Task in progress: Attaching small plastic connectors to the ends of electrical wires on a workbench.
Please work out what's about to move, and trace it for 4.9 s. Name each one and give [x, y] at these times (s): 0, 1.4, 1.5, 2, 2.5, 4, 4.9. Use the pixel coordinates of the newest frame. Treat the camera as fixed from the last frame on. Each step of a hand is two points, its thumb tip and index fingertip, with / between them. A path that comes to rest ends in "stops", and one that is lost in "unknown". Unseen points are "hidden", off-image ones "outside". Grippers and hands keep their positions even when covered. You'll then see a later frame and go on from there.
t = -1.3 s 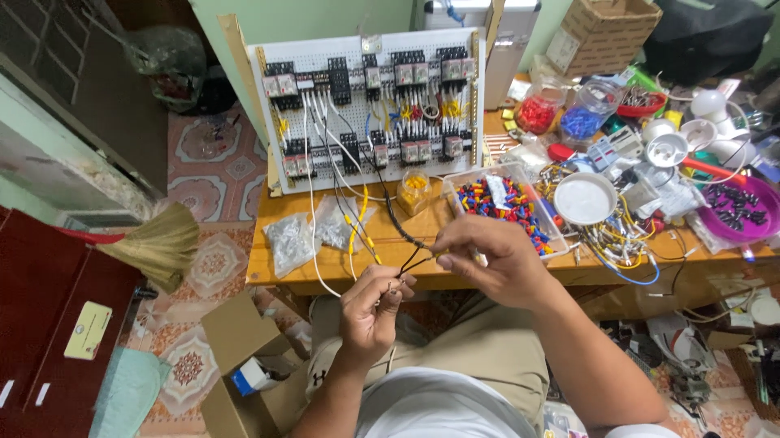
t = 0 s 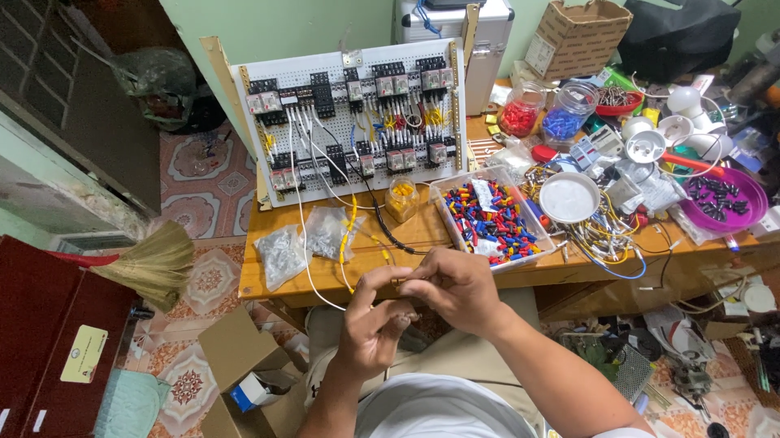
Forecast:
small clear bag of white parts: [483, 195] [488, 183] [493, 177] [570, 195] hidden [577, 200] [577, 200]
small clear bag of white parts: [487, 247] [487, 247] [487, 247] [487, 247] [487, 247] [503, 215] [517, 209]
left hand: [404, 318]/[416, 312] [383, 305]/[397, 305] [380, 305]/[394, 303] [382, 299]/[395, 301] stops
right hand: [405, 289]/[414, 285] [485, 183]/[490, 177] [500, 183]/[495, 174] [583, 195]/[581, 189] [527, 226]/[527, 222] [503, 229]/[491, 202] [516, 204]/[510, 202]

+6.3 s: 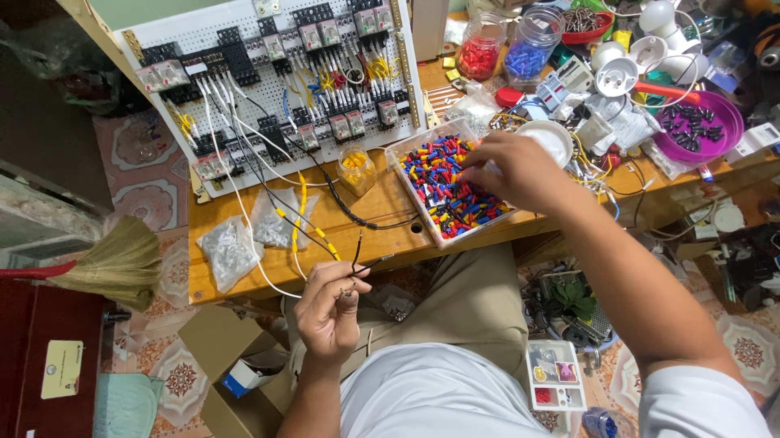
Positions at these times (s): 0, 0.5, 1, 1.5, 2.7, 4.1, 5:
bunch of black and white wires: [353, 273] [348, 274] [354, 275] [359, 277] [365, 283] [349, 278] [353, 272]
yellow plastic connector sleeve: hidden [456, 160] [417, 220] [388, 230] [383, 276] [350, 275] [354, 268]
yellow plastic connector sleeve: hidden hidden hidden hidden hidden [462, 155] [400, 248]
left hand: [350, 289]/[367, 288] [343, 291]/[363, 289] [348, 297]/[367, 289] [355, 300]/[373, 296] [361, 306]/[373, 296] [345, 295]/[365, 289] [352, 286]/[368, 287]
right hand: [460, 179]/[463, 170] [462, 160]/[457, 157] [425, 220]/[417, 219] [401, 231]/[388, 223] [395, 273]/[388, 270] [466, 153]/[465, 154] [408, 248]/[405, 237]

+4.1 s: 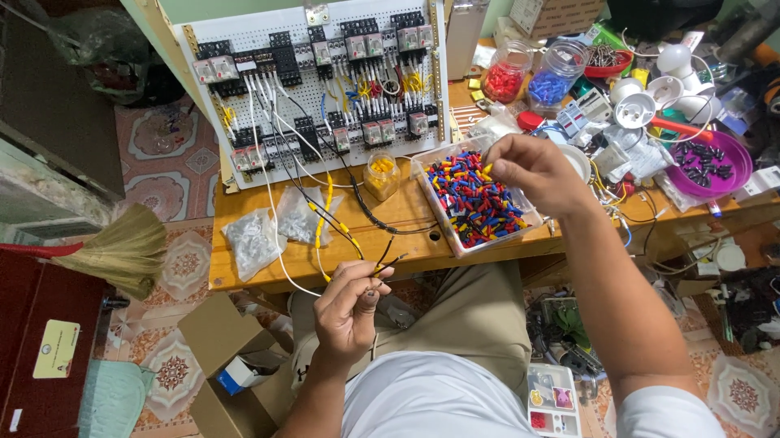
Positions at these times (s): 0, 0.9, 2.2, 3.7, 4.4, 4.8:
bunch of black and white wires: [373, 275] [376, 271] [370, 273] [392, 277] [367, 272] [369, 271]
yellow plastic connector sleeve: [374, 273] [377, 267] [371, 269] [392, 277] [367, 272] [369, 271]
yellow plastic connector sleeve: [487, 169] [424, 251] [381, 269] [398, 280] [376, 271] hidden
yellow plastic connector sleeve: hidden hidden hidden [405, 269] [375, 260] [375, 260]
left hand: [370, 291]/[386, 288] [376, 284]/[388, 286] [367, 286]/[383, 285] [387, 299]/[393, 293] [364, 287]/[380, 286] [363, 289]/[381, 287]
right hand: [491, 167]/[489, 169] [432, 251]/[430, 241] [484, 163]/[480, 161] [428, 267]/[412, 252] [469, 170]/[465, 171] [474, 175]/[476, 175]

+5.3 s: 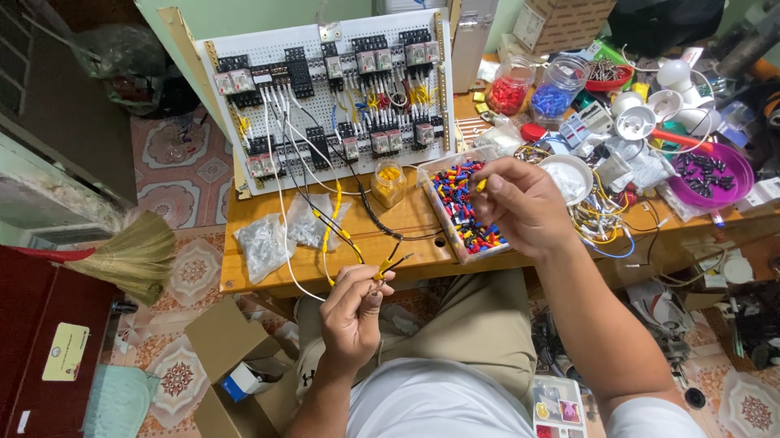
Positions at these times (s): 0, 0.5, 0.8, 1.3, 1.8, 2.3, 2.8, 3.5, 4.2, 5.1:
bunch of black and white wires: [379, 275] [381, 277] [383, 277] [391, 274] [393, 280] [386, 291] [410, 285] [393, 315] [356, 267] [365, 261]
yellow plastic connector sleeve: [480, 185] [438, 244] [423, 254] [412, 266] [402, 276] hidden hidden hidden hidden hidden
left hand: [373, 292]/[390, 291] [377, 291]/[393, 294] [377, 290]/[393, 294] [387, 291]/[393, 288] [386, 302]/[398, 300] [389, 327]/[407, 308] [367, 238]/[366, 245] [380, 329]/[394, 321] [369, 287]/[380, 291] [379, 271]/[396, 270]
right hand: [492, 183]/[481, 181] [446, 246]/[439, 237] [431, 256]/[427, 249] [421, 268]/[421, 264] [419, 266]/[411, 257] [415, 302]/[398, 294] [431, 284]/[419, 294] [424, 283]/[417, 281] [443, 173]/[435, 162] [453, 239]/[458, 226]

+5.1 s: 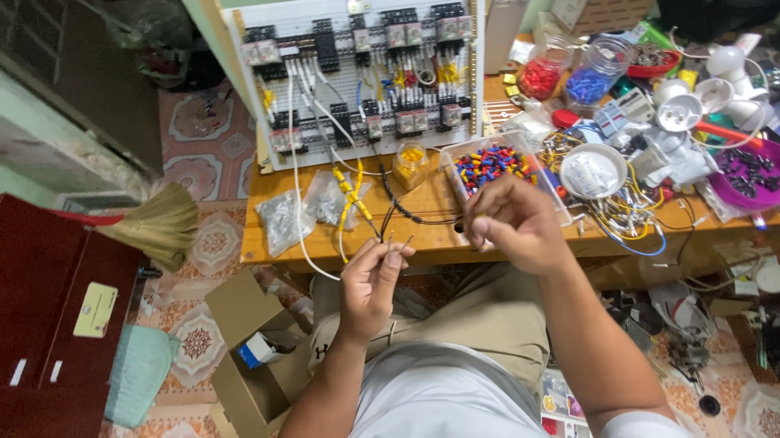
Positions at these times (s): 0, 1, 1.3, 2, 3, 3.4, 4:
bunch of black and white wires: [383, 241] [391, 250] [398, 251] [388, 245] [397, 253] [395, 254] [403, 255]
yellow plastic connector sleeve: hidden [431, 253] [423, 266] hidden hidden hidden hidden
yellow plastic connector sleeve: hidden hidden hidden hidden [474, 187] [433, 216] [429, 226]
left hand: [396, 252]/[413, 252] [403, 259]/[417, 257] [414, 269]/[421, 259] [397, 267]/[417, 256] [405, 268]/[424, 267] [404, 268]/[421, 268] [412, 271]/[424, 276]
right hand: [474, 223]/[480, 211] [434, 254]/[430, 244] [435, 272]/[428, 262] [513, 144]/[510, 141] [486, 187]/[477, 175] [443, 218]/[434, 207] [436, 219]/[428, 215]

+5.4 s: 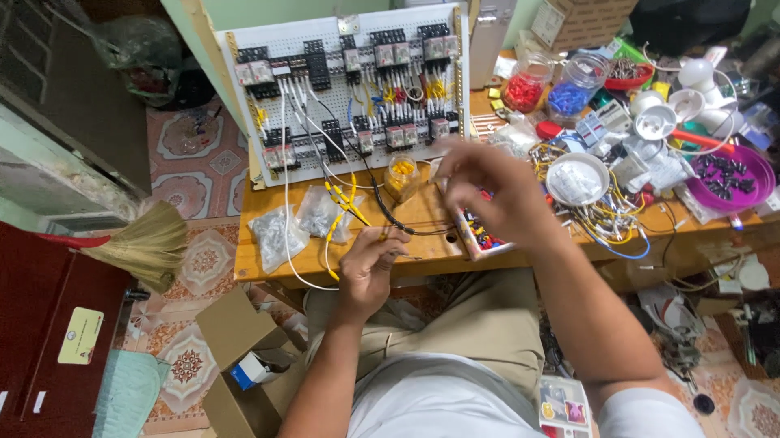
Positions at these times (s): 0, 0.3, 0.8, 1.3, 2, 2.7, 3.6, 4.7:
bunch of black and white wires: [385, 236] [370, 237] [365, 240] [368, 245] [382, 245] [359, 239] [386, 245] [374, 242]
yellow plastic connector sleeve: hidden hidden hidden [433, 170] [427, 186] [409, 210] hidden hidden
left hand: [397, 246]/[410, 254] [382, 249]/[398, 256] [376, 251]/[393, 261] [378, 258]/[395, 264] [386, 262]/[401, 269] [359, 266]/[380, 275] [381, 263]/[400, 274] [376, 260]/[392, 273]
right hand: [445, 195]/[440, 167] [482, 157]/[475, 150] [465, 168]/[467, 160] [442, 171]/[435, 158] [430, 181]/[427, 178] [418, 211]/[408, 207] [420, 196]/[415, 218] [428, 188]/[421, 179]

